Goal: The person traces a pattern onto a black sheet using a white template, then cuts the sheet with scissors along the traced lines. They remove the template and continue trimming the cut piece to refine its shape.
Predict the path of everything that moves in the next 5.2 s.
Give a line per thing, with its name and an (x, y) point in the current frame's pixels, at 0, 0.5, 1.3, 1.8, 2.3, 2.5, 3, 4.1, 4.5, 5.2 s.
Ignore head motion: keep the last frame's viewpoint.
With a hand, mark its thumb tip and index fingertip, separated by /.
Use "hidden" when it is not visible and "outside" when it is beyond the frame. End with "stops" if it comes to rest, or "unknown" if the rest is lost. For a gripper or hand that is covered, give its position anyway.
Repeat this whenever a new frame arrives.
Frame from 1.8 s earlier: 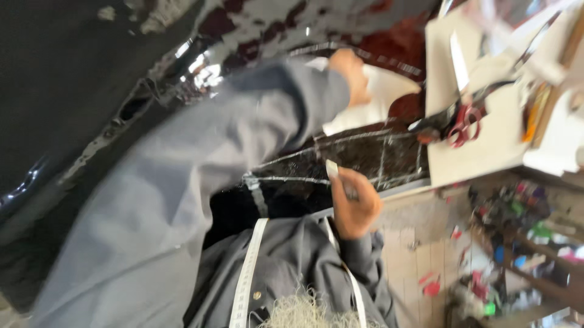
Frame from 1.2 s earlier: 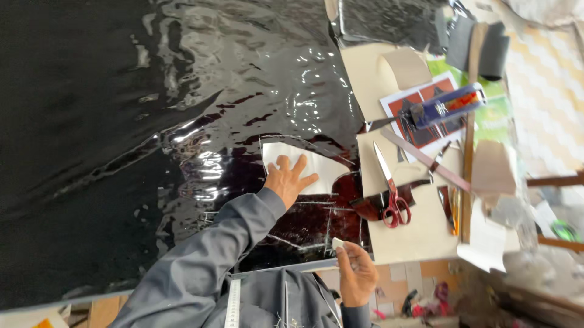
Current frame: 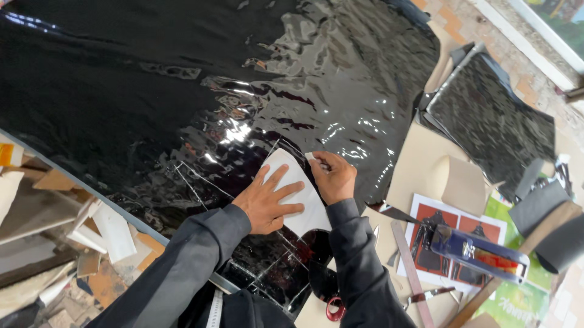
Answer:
white paper template: (297, 191) (297, 188) (295, 189) (295, 189) (295, 189) (295, 189) (295, 189) (295, 189) (343, 244) (408, 267)
small white tailor's chalk: (310, 157) (309, 153) (283, 135) (313, 149) (313, 155) (312, 162) (303, 146) (280, 135) (390, 225) (417, 289)
left hand: (281, 218)/(301, 207) (285, 220)/(305, 206) (284, 219)/(303, 206) (287, 219)/(306, 206) (286, 221)/(305, 206) (286, 222)/(304, 206) (284, 221)/(304, 206) (286, 222)/(305, 209) (326, 279)/(347, 259) (236, 250)/(241, 250)
right hand: (313, 161)/(316, 153) (311, 160)/(313, 153) (290, 140)/(288, 134) (320, 156)/(320, 146) (318, 161)/(319, 154) (316, 168)/(317, 160) (306, 153)/(307, 145) (288, 140)/(287, 132) (394, 228)/(403, 224) (416, 291)/(423, 290)

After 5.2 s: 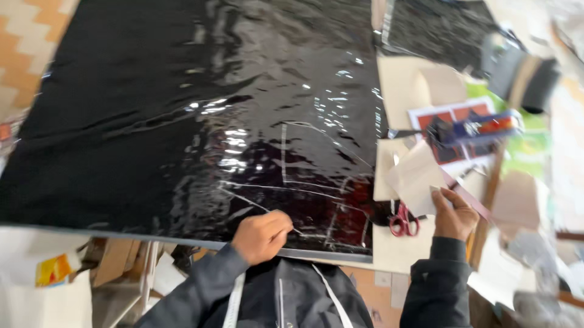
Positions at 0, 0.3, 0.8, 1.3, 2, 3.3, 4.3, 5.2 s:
white paper template: (418, 178) (463, 209) (478, 209) stops
small white tailor's chalk: (434, 190) (477, 219) (473, 207) (473, 207) (473, 207) hidden hidden hidden
red-handled scissors: (401, 210) (401, 210) (401, 210) (409, 209) (404, 206) outside (322, 283) (332, 249)
glossy black scrap with a long tail: (385, 211) (385, 211) (385, 211) (385, 211) (392, 220) (428, 237) stops
left hand: (284, 232)/(288, 229) (261, 254)/(264, 252) (308, 275)/(309, 274) (335, 251)/(333, 240) (381, 242)/(382, 224) (302, 249)/(299, 248) (301, 254)/(307, 247) (298, 254)/(306, 246)
right hand: (437, 194)/(442, 191) (479, 219)/(483, 219) (490, 222)/(512, 212) (398, 231)/(405, 218) (404, 229)/(410, 214) outside (306, 299)/(301, 318) (321, 258)/(314, 275)

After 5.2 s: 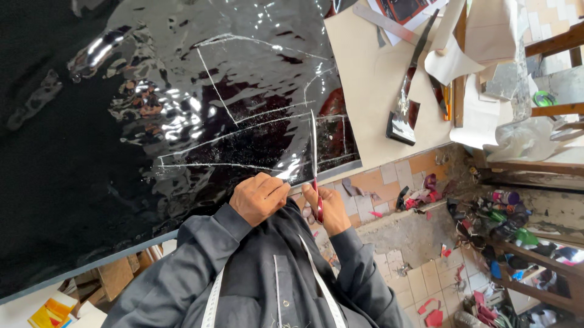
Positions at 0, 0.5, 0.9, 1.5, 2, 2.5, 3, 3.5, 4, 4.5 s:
red-handled scissors: (315, 178) (327, 211) (353, 245) (355, 203) (353, 190) (352, 188) (354, 177) (395, 156) (387, 160) (380, 158)
left hand: (282, 196)/(287, 187) (303, 194)/(303, 187) (320, 185)/(318, 182) (323, 188)/(320, 183) (324, 189)/(321, 185) (324, 188)/(321, 185) (321, 188)/(317, 188) (333, 196)/(328, 189) (341, 183)/(335, 178) (343, 182)/(334, 177)
right hand: (305, 186)/(304, 203) (324, 233)/(323, 245) (348, 264)/(344, 274) (347, 220)/(347, 232) (345, 209)/(344, 221) (341, 204)/(347, 219) (348, 194)/(352, 210) (412, 167)/(421, 168) (410, 167)/(420, 161) (405, 169)/(415, 157)

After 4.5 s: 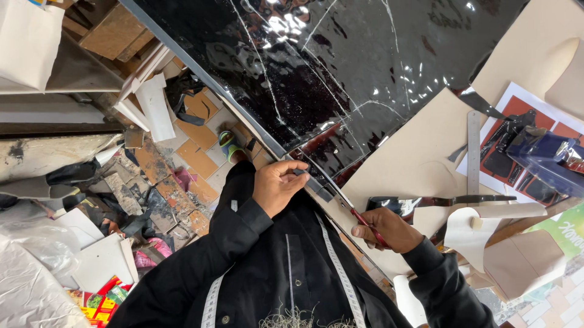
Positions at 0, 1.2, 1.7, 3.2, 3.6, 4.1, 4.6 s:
red-handled scissors: (349, 205) (389, 207) (397, 214) (385, 189) (377, 175) (408, 202) (411, 202)
left hand: (306, 177)/(306, 166) (316, 158)/(303, 149) (315, 167)/(303, 151) (321, 175)/(314, 157) (322, 176)/(315, 158) (323, 171)/(323, 155) (297, 155)/(280, 127)
right hand: (353, 232)/(370, 241) (397, 234)/(405, 247) (422, 231)/(417, 251) (386, 212)/(400, 226) (378, 200)/(391, 214) (415, 225)/(421, 238) (410, 226)/(414, 237)

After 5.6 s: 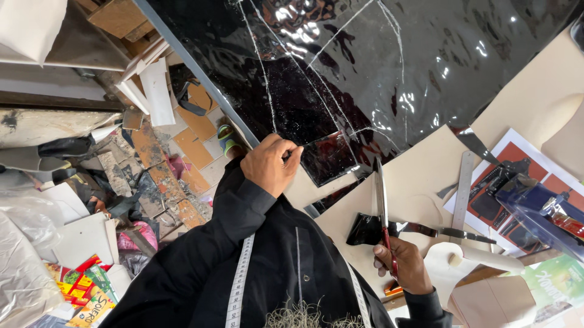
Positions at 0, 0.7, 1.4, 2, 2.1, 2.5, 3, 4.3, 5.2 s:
red-handled scissors: (384, 226) (325, 212) (316, 187) (316, 182) (319, 187) (301, 186) (290, 176) (275, 118) (256, 57)
left hand: (302, 148)/(293, 152) (290, 170)/(279, 148) (281, 162)/(282, 154) (278, 161)/(278, 154) (276, 157)/(273, 151) (278, 166)/(278, 157) (278, 170)/(281, 160) (273, 171)/(279, 160) (270, 167)/(276, 157)
right hand: (377, 247)/(376, 257) (348, 227)/(351, 252) (328, 215)/(342, 227) (326, 210)/(340, 224) (327, 213)/(344, 230) (311, 212)/(318, 234) (292, 204)/(299, 227) (286, 152)/(295, 179) (264, 101)/(282, 129)

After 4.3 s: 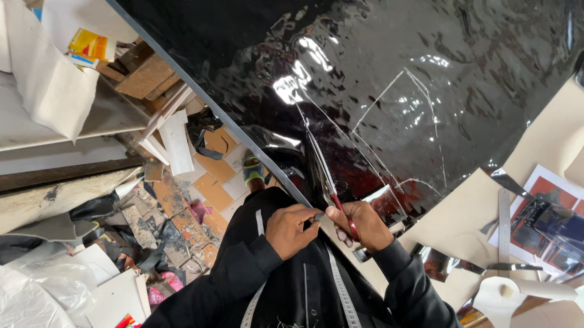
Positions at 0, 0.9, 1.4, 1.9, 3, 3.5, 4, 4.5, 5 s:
red-handled scissors: (330, 190) (310, 141) (402, 229) (412, 246) (460, 242) stops
small glossy black rectangular piece: (383, 205) (383, 205) (383, 205) (381, 231) (389, 231) (386, 228) (384, 224) (382, 221) (386, 217)
left hand: (317, 224)/(320, 213) (313, 220)/(316, 209) (336, 201)/(337, 189) (350, 219)/(359, 204) (351, 226)/(349, 223) (346, 231)/(348, 216) (345, 232)/(354, 219) (345, 234)/(356, 216) (344, 237)/(352, 213)
right hand: (329, 206)/(338, 229) (303, 161)/(320, 183) (389, 246)/(388, 266) (406, 271)/(416, 285) (395, 217)/(396, 212) (391, 205)/(396, 205) (389, 204)/(395, 201) (385, 203)/(393, 201) (390, 205)/(399, 197)

